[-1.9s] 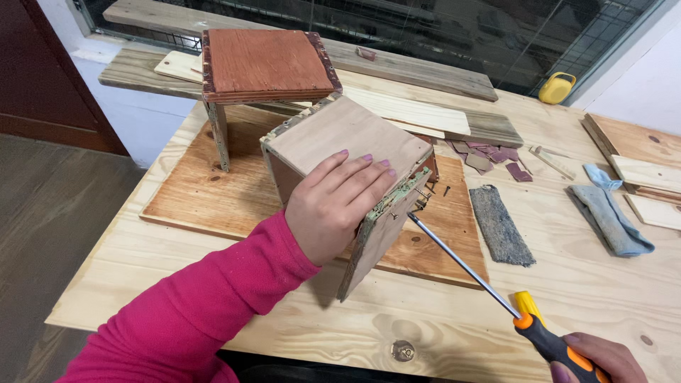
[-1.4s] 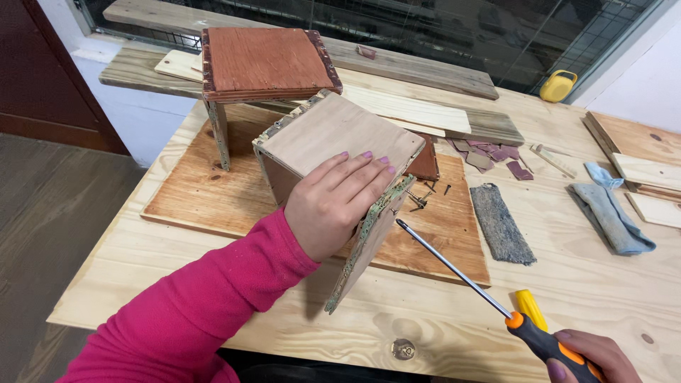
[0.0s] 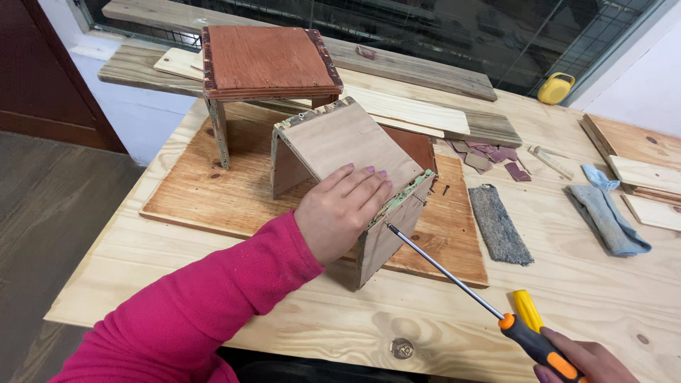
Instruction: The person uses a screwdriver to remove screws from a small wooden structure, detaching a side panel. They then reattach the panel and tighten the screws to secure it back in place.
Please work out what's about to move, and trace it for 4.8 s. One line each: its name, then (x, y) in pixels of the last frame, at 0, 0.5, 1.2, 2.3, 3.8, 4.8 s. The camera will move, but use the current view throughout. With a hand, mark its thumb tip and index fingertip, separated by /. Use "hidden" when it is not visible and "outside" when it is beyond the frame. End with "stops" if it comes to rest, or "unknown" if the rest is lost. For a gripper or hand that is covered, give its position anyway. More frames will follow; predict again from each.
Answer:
black and orange screwdriver: (504, 319) (502, 320) (517, 321) (494, 317) (491, 315) (503, 319)
left hand: (372, 207)/(390, 185) (373, 208)/(391, 187) (366, 205)/(390, 188) (367, 193)/(389, 178) stops
right hand: (541, 373)/(544, 327) (542, 360)/(536, 346) (555, 366)/(559, 341) (537, 357)/(525, 346) (527, 355)/(515, 353) (529, 356)/(561, 342)

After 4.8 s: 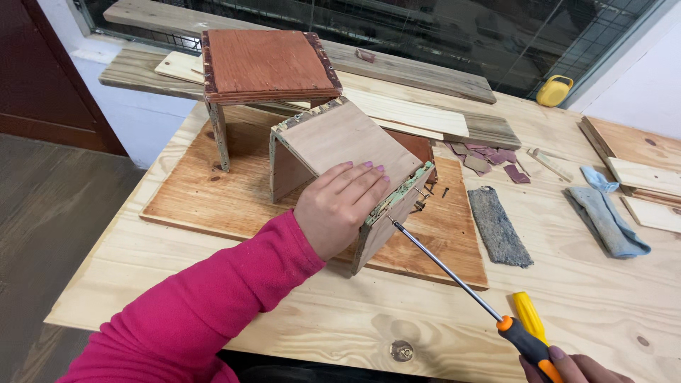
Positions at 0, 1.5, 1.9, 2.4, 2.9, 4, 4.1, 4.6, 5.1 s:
black and orange screwdriver: (502, 321) (498, 308) (489, 315) (496, 312) (499, 315) (498, 311) (504, 313) (494, 310) (489, 310)
right hand: (529, 359)/(560, 345) (528, 346)/(532, 324) (515, 347)/(527, 322) (526, 351)/(531, 335) (530, 352)/(532, 337) (526, 351)/(532, 328) (523, 344)/(557, 332) (527, 343)/(523, 327) (530, 340)/(510, 332)

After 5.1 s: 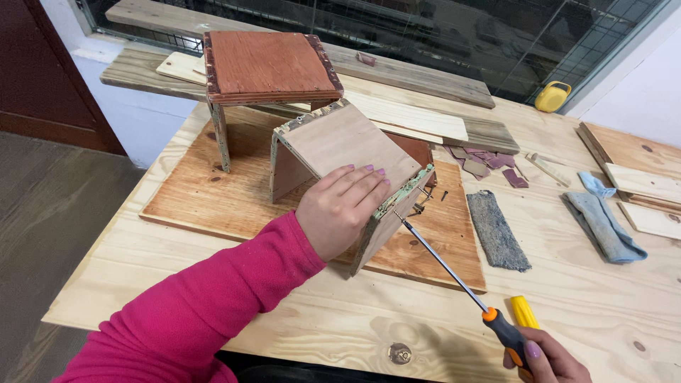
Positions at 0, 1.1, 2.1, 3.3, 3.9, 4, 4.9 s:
black and orange screwdriver: (487, 313) (487, 315) (506, 310) (489, 312) (504, 311) (498, 311) (499, 315)
left hand: (367, 201)/(388, 184) (386, 222)/(382, 229) (380, 213)/(382, 226) (388, 215)/(381, 223) stops
right hand: (528, 343)/(508, 335) (521, 352)/(503, 338) (520, 339)/(554, 330) (532, 343)/(505, 332) (519, 345)/(558, 326) (533, 347)/(532, 323) (526, 354)/(527, 333)

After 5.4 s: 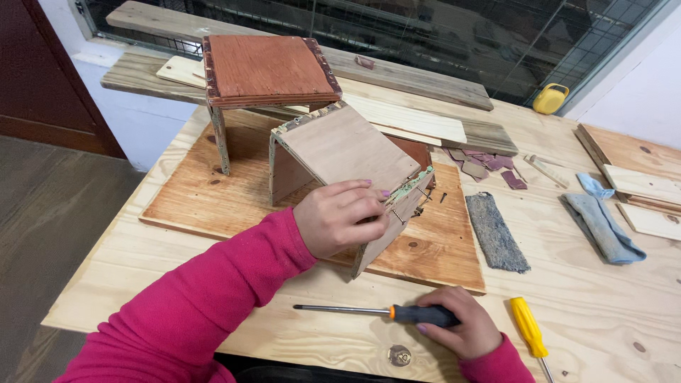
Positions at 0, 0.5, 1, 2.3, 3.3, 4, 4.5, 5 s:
black and orange screwdriver: (387, 312) (368, 310) stops
plywood side panel with green edge: (393, 226) (392, 223) (391, 224) (393, 223) (394, 223) hidden (482, 179) (430, 176)
small metal screw: (397, 216) (397, 216) (397, 216) (397, 216) (443, 200) hidden hidden hidden
left hand: (382, 220)/(382, 224) (392, 224)/(381, 225) (392, 223)/(381, 224) (391, 222)/(380, 225) (390, 225)/(380, 225) (389, 227)/(381, 225) (378, 213)/(399, 217) (378, 218)/(390, 218)
right hand: (418, 326)/(418, 306) (432, 189)/(420, 207) (427, 197)/(428, 200) (424, 206)/(415, 219) (446, 202)/(447, 200) (426, 201)/(418, 187) (511, 190)/(489, 176) (443, 180)/(436, 177)

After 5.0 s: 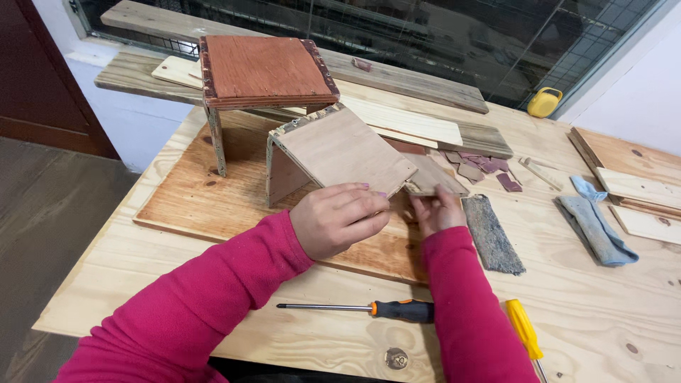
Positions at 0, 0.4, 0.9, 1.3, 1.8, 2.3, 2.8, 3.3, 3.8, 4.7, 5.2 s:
black and orange screwdriver: (369, 309) (369, 309) (369, 309) (369, 309) (369, 309) (369, 309) (380, 316) (443, 184) (423, 185) (405, 196) (398, 196)
light plywood structure: (337, 153) (338, 153) (340, 161) (348, 192) (354, 213) (350, 211) stops
plywood side panel with green edge: (431, 177) (396, 163) stops
left hand: (377, 218)/(389, 218) (380, 218)/(386, 219) (383, 222)/(385, 212) (359, 257)/(380, 244) (349, 205)/(358, 169) (303, 197)/(332, 164) (290, 200)/(318, 166) stops
right hand: (440, 182)/(433, 179) (410, 187)/(400, 190) (440, 180)/(410, 187) (397, 209)/(392, 202) (384, 209)/(382, 195) (409, 258)/(410, 226) (440, 328)/(433, 304) (537, 187)/(545, 179) (508, 192)/(520, 187) (476, 225)/(510, 193) (496, 217)/(513, 207)

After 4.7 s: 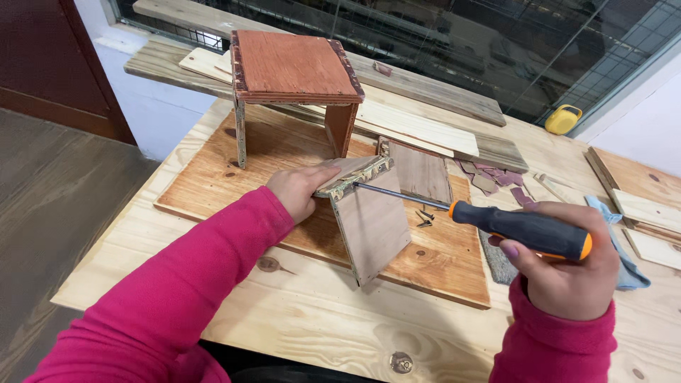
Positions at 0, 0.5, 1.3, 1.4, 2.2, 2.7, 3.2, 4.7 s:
black and orange screwdriver: (455, 211) (449, 211) (462, 201) (461, 204) (461, 190) (453, 204) (452, 211) (473, 193)
right hand: (499, 241)/(537, 212) (523, 236)/(539, 227) (517, 225)/(548, 183) (526, 213)/(554, 201) (533, 199)/(571, 170) (643, 227)/(568, 245) (651, 225)/(567, 264) (643, 187)/(592, 188)

